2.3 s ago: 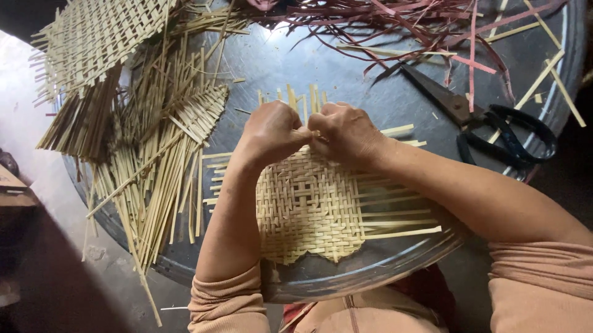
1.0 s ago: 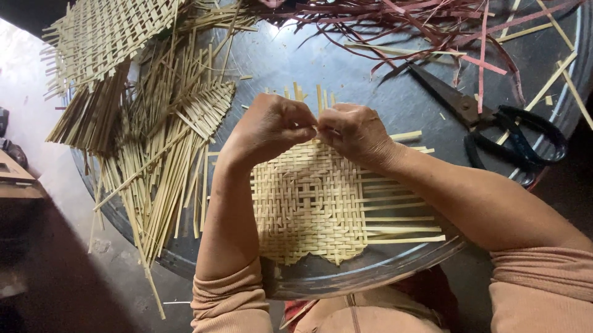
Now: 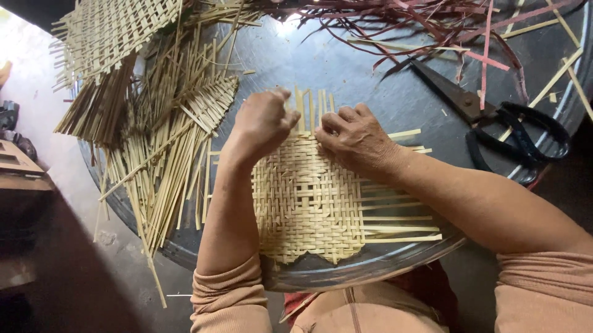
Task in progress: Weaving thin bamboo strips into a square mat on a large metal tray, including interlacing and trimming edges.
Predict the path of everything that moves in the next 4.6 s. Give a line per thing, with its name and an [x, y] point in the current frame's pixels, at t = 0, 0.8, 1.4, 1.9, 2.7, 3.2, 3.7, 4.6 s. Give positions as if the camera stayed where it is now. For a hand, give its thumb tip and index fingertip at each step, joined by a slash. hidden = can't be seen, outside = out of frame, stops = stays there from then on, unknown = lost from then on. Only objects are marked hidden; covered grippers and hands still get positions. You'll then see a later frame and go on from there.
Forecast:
left hand: [300, 119]/[293, 103] [299, 129]/[311, 115] [303, 129]/[310, 113] [293, 137]/[298, 119] [288, 123]/[293, 123] [289, 124]/[291, 125] [290, 127]/[294, 124] [295, 130]/[289, 123]
right hand: [322, 145]/[328, 137] [318, 147]/[321, 143] [321, 147]/[325, 145] [316, 141]/[317, 136] [301, 136]/[306, 132] [306, 135]/[308, 131] [298, 137]/[305, 137] [319, 124]/[316, 125]

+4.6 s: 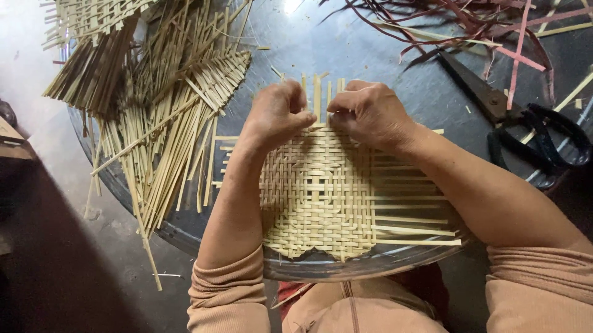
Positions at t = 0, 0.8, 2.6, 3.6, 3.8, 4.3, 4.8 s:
thin pale bamboo strip: [564, 103] [564, 103] [564, 103] [549, 113] [545, 113] [588, 80] [508, 79]
left hand: [310, 119]/[303, 111] [306, 106]/[305, 100] [274, 68]/[270, 73] [276, 72]/[273, 75] [276, 72]/[273, 74] [276, 71]/[273, 75] [294, 78]/[296, 77]
right hand: [335, 115]/[332, 115] [350, 95]/[346, 99] outside [590, 72]/[592, 76] [579, 84]/[579, 70] outside unknown

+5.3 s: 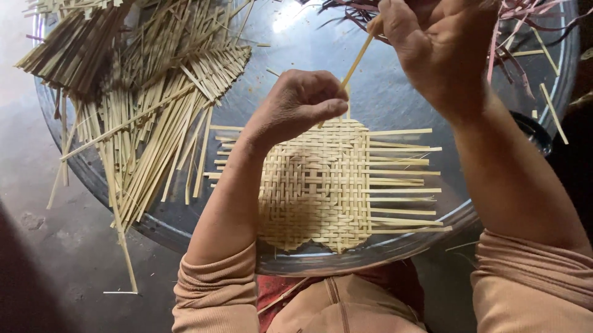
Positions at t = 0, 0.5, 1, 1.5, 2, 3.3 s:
thin pale bamboo strip: [357, 63] [390, 81] hidden hidden hidden hidden
left hand: [348, 105]/[344, 107] [318, 80]/[314, 87] [309, 98]/[296, 110] [305, 103]/[299, 105] [302, 90]/[300, 94] [288, 100]/[288, 111]
right hand: outside/[382, 16] [367, 15]/[363, 41] [349, 125]/[324, 115] [343, 130]/[320, 122] [329, 119]/[318, 119] [312, 118]/[300, 118]

